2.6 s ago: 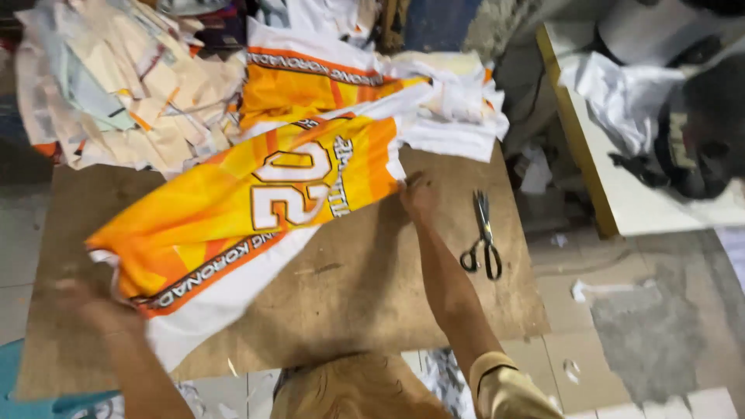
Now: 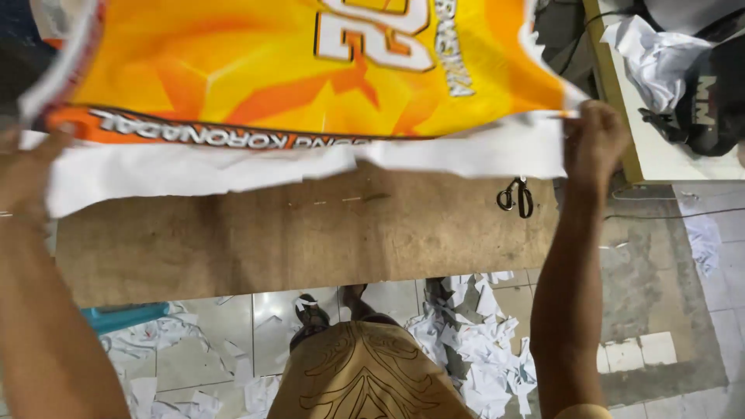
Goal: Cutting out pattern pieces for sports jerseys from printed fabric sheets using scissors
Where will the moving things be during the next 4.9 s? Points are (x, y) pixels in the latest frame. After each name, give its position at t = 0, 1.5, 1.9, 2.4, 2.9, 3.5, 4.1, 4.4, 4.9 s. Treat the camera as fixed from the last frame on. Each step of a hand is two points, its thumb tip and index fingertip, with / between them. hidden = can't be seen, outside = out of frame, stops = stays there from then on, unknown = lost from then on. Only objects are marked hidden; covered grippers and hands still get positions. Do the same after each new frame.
orange and white printed jersey fabric sheet: (314, 87) (343, 194) (351, 162) (335, 142) (336, 122) (334, 156) (344, 154) (330, 153) (321, 152)
left hand: (90, 134)/(48, 127) (168, 311)/(162, 324) (183, 203)/(189, 206) (262, 121)/(234, 111) (190, 228)/(149, 235) (166, 272)/(141, 273) (218, 151)/(225, 123) (183, 153)/(185, 125) (167, 195)/(166, 189)
right hand: (584, 102)/(583, 111) (539, 296)/(535, 287) (496, 198)/(494, 200) (440, 142)/(443, 127) (481, 211)/(496, 209) (471, 255)/(489, 256) (442, 197)/(449, 186) (441, 175)/(448, 163) (461, 181)/(465, 178)

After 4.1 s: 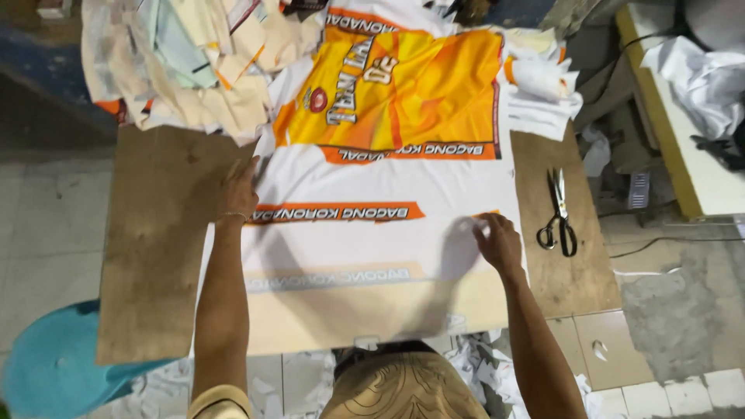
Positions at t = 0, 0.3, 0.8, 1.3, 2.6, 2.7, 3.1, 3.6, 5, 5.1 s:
orange and white printed jersey fabric sheet: (372, 186) (358, 182) (348, 179) (348, 182) (356, 154) (353, 156) (347, 167) (342, 173) (388, 173) (402, 181)
left hand: (249, 188)/(256, 161) (215, 190)/(218, 162) (201, 233)/(200, 226) (183, 240)/(182, 233) (194, 178)/(191, 180) (187, 195)/(183, 200) (211, 237)/(198, 241) (215, 241)/(194, 233) (393, 250)/(389, 231) (434, 265)/(432, 244)
right hand: (476, 227)/(483, 215) (474, 203)/(481, 190) (496, 208)/(499, 205) (498, 208)/(500, 202) (499, 165)/(503, 163) (488, 175)/(497, 166) (453, 226)/(473, 213) (452, 235)/(471, 215) (514, 282)/(518, 282) (512, 282)/(514, 282)

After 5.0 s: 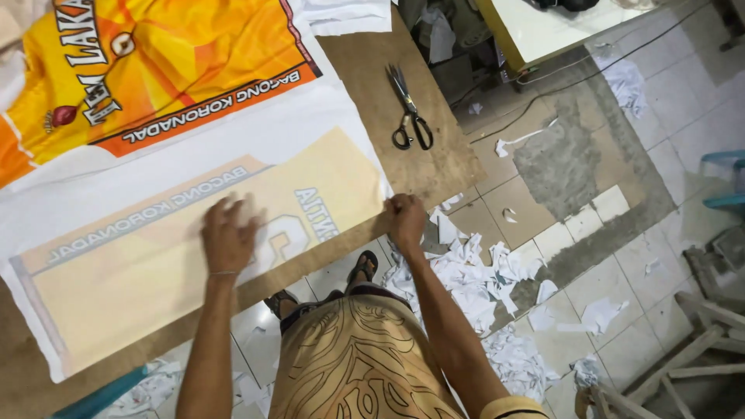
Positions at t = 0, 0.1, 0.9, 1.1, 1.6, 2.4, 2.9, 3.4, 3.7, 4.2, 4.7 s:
black-handled tailor scissors: (409, 111) (409, 111) (404, 108) (406, 105) (415, 227) (403, 224) (395, 210) (381, 200) (377, 201) (393, 180) (393, 174)
orange and white printed jersey fabric sheet: (175, 145) (188, 149) (203, 130) stops
left hand: (252, 218)/(238, 201) (300, 216)/(289, 197) (397, 212)/(385, 196) (396, 212)/(394, 197) (347, 198)/(335, 181) (363, 209)/(337, 181) (365, 210)/(337, 180) (349, 198)/(337, 182) (346, 199)/(336, 182) (362, 204)/(336, 179) (363, 205)/(336, 180)
right hand: (386, 201)/(391, 200) (382, 202)/(385, 202) (411, 140)/(416, 129) (402, 140)/(415, 122) (408, 264)/(425, 250) (395, 251)/(410, 243) (387, 237)/(402, 232) (357, 212)/(378, 227) (357, 218)/(373, 227) (409, 205)/(412, 195) (410, 200)/(407, 191)

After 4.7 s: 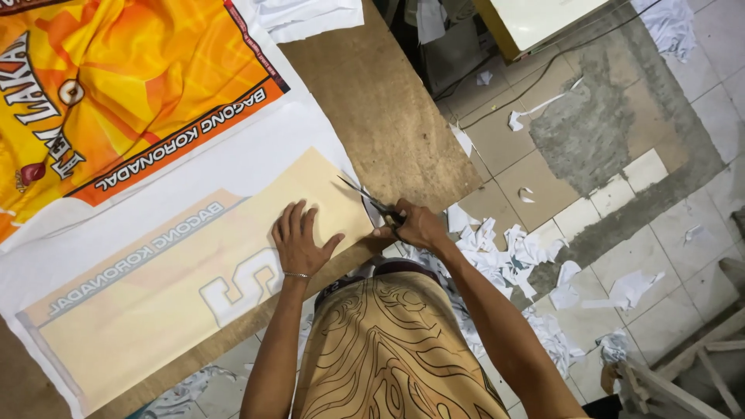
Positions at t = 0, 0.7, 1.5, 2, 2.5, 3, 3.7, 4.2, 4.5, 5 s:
black-handled tailor scissors: (374, 201) (357, 187) (405, 141) (353, 115) (341, 118) (336, 120) (329, 123) (317, 138) (305, 150) (290, 171)
left hand: (345, 235)/(315, 210) (344, 236)/(315, 211) (364, 214)/(334, 188) (381, 194)/(353, 173) (380, 190)/(350, 173) (386, 185)/(355, 167) (383, 186)/(346, 162) (384, 187)/(346, 158) (384, 192)/(348, 159) (261, 247)/(245, 241)
right hand: (394, 229)/(392, 216) (382, 211)/(374, 202) (412, 156)/(411, 139) (379, 124)/(368, 106) (362, 124)/(360, 113) (358, 124)/(348, 109) (350, 128)/(341, 115) (342, 147)/(331, 126) (331, 160)/(317, 140) (315, 191)/(313, 160)

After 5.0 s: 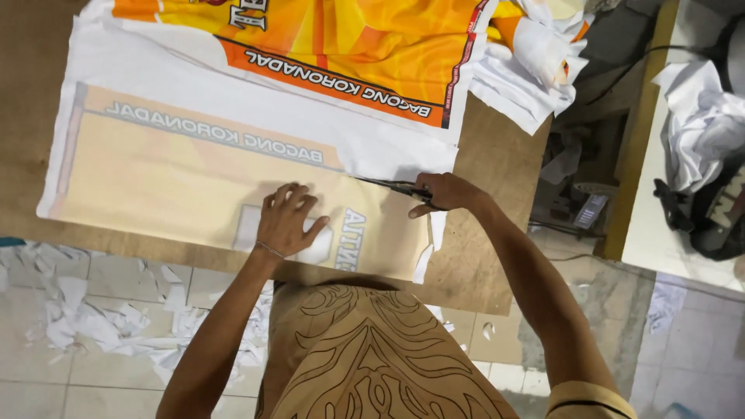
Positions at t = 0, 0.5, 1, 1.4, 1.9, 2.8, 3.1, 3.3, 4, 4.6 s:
black-handled tailor scissors: (398, 186) (356, 190) (349, 192) (365, 150) (345, 145) (288, 137) (265, 134) (263, 134) (196, 113) (142, 102)
left hand: (323, 219)/(313, 201) (317, 218)/(314, 200) (315, 220)/(313, 198) (332, 229)/(325, 197) (332, 225)/(325, 195) (314, 227)/(315, 193) (305, 229)/(310, 198) (284, 218)/(286, 193) (200, 188)/(196, 167) (153, 171)/(138, 130)
right hand: (408, 220)/(418, 192) (348, 222)/(371, 216) (333, 215)/(350, 209) (373, 182)/(386, 149) (353, 175)/(364, 149) (293, 163)/(308, 148) (272, 160)/(287, 145) (270, 162)/(284, 144) (203, 143)/(219, 121) (141, 137)/(172, 104)

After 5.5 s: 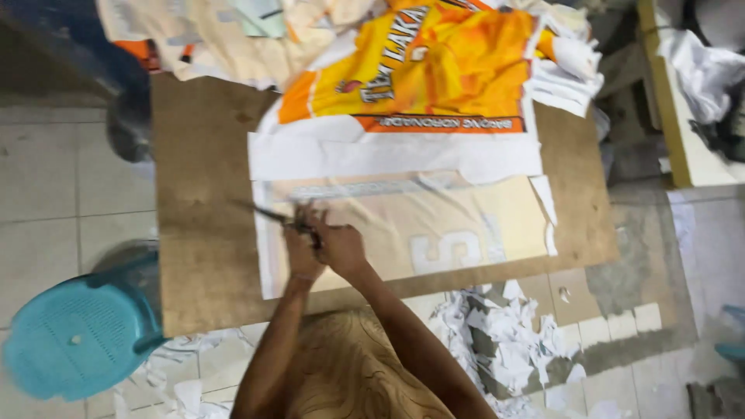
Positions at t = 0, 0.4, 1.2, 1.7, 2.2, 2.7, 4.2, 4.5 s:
black-handled tailor scissors: (286, 220) (476, 197) (326, 322) (322, 309) (318, 287) (312, 255) (474, 215) (546, 217)
folded jersey back panel numbered 02: (407, 233) (432, 228) (427, 223) (424, 224) (422, 223) (425, 226) (411, 233) (471, 218)
left hand: (332, 230)/(323, 217) (303, 286)/(293, 272) (314, 280)/(298, 269) (311, 286)/(294, 274) (311, 291)/(295, 277) (309, 295)/(294, 280) (265, 263)/(257, 254) (472, 233)/(472, 214)
right hand: (315, 244)/(317, 229) (477, 224)/(484, 221) (317, 339)/(321, 344) (310, 335)/(319, 335) (307, 302)/(316, 310) (307, 262)/(311, 279) (463, 235)/(475, 229) (543, 223)/(543, 231)

